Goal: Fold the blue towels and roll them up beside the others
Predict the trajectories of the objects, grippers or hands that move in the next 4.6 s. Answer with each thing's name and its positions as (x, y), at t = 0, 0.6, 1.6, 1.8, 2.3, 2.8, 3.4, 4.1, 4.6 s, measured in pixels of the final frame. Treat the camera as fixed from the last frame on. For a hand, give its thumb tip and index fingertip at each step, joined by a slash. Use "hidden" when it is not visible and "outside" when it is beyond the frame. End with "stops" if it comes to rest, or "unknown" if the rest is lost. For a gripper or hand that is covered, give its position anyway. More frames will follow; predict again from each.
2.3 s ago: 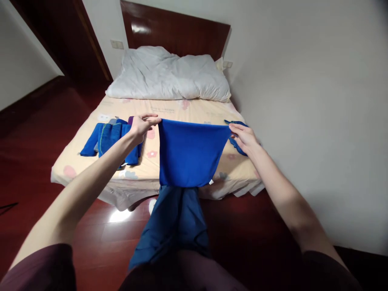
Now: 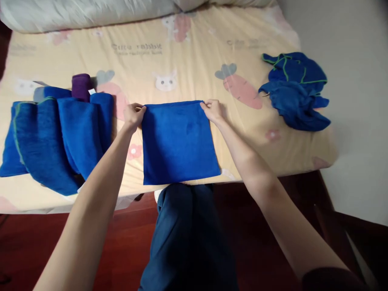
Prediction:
left hand: (147, 107)/(144, 109) (149, 96)/(147, 100) (170, 152)/(167, 135) (174, 165)/(175, 147) (158, 186)/(160, 172) (150, 180)/(155, 173) (145, 177)/(150, 171) (146, 171)/(146, 170) (147, 170)/(146, 171)
right hand: (198, 103)/(202, 108) (199, 92)/(202, 95) (188, 142)/(189, 125) (187, 160)/(186, 142) (207, 179)/(202, 162) (216, 170)/(206, 164) (218, 165)/(209, 161) (217, 160)/(219, 165) (216, 159)/(218, 161)

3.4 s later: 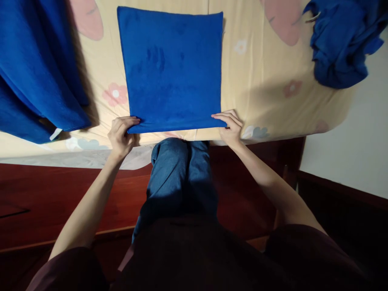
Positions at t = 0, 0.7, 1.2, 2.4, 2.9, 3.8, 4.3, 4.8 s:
square royal blue towel: (173, 73) (173, 82) (173, 84) (173, 83) (174, 82) (175, 82) (175, 92) (175, 91)
left hand: (133, 129)/(139, 123) (133, 121)/(133, 122) (134, 121)/(133, 122) (136, 126)/(139, 122) (147, 134)/(142, 117) (132, 121)/(131, 117) (130, 122)/(129, 127) (133, 123)/(127, 120)
right hand: (218, 120)/(209, 115) (220, 113)/(220, 121) (218, 112)/(219, 116) (220, 117)/(212, 116) (212, 126)/(210, 110) (220, 114)/(217, 112) (223, 114)/(219, 118) (223, 116)/(222, 117)

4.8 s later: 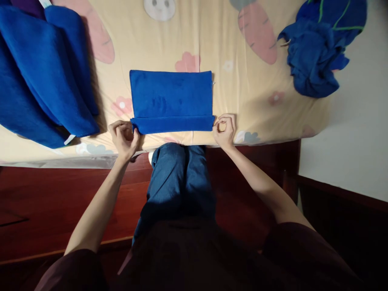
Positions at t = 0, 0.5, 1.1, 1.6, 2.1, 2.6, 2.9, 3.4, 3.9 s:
square royal blue towel: (173, 103) (172, 102) (172, 105) (173, 114) (173, 117) (173, 116) (173, 117) (173, 116) (174, 121)
left hand: (136, 130)/(132, 127) (146, 135)/(143, 121) (139, 131)/(139, 125) unknown
right hand: (216, 123)/(215, 124) (206, 132)/(204, 119) (211, 124)/(208, 120) (213, 122)/(216, 118) (212, 122)/(218, 121) (211, 122)/(215, 121) (208, 124)/(206, 124) (207, 130)/(204, 119) (211, 123)/(212, 122)

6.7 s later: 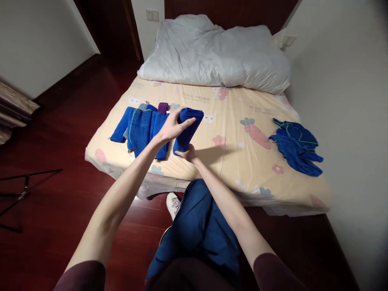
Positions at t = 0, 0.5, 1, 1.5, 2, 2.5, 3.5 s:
square royal blue towel: (187, 132) (179, 138) (174, 130) stops
long lighter blue towel: (297, 154) (297, 154) (297, 154) (297, 154) (294, 147) (287, 152) (210, 223)
left hand: (197, 120)/(193, 116) (181, 126)/(179, 120) (180, 121)/(171, 102) (187, 144)/(188, 138) (208, 167)/(212, 159) (222, 180)/(223, 179) (174, 259)/(193, 260)

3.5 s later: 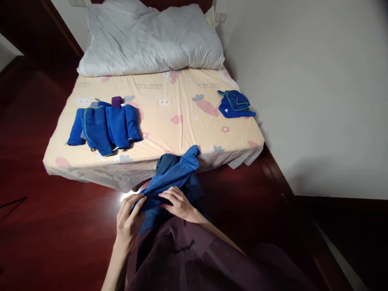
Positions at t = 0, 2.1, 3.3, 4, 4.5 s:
long lighter blue towel: (170, 179) (155, 202) (159, 202) (192, 126) (196, 149)
left hand: (139, 205)/(149, 197) (70, 236)/(79, 229) unknown
right hand: (162, 202)/(159, 196) (229, 191)/(223, 189) (224, 189)/(222, 188) (278, 120)/(277, 119) (268, 124)/(270, 124)

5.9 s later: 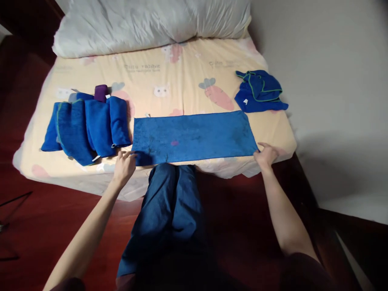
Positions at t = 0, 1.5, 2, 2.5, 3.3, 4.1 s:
long lighter blue towel: (191, 137) (180, 137) (186, 136) stops
left hand: (138, 158)/(141, 156) (153, 122)/(145, 113) unknown
right hand: (254, 147)/(255, 143) (242, 107)/(243, 107) (244, 109)/(244, 104) (239, 108)/(241, 102) (240, 144)/(246, 137) (195, 164)/(197, 163)

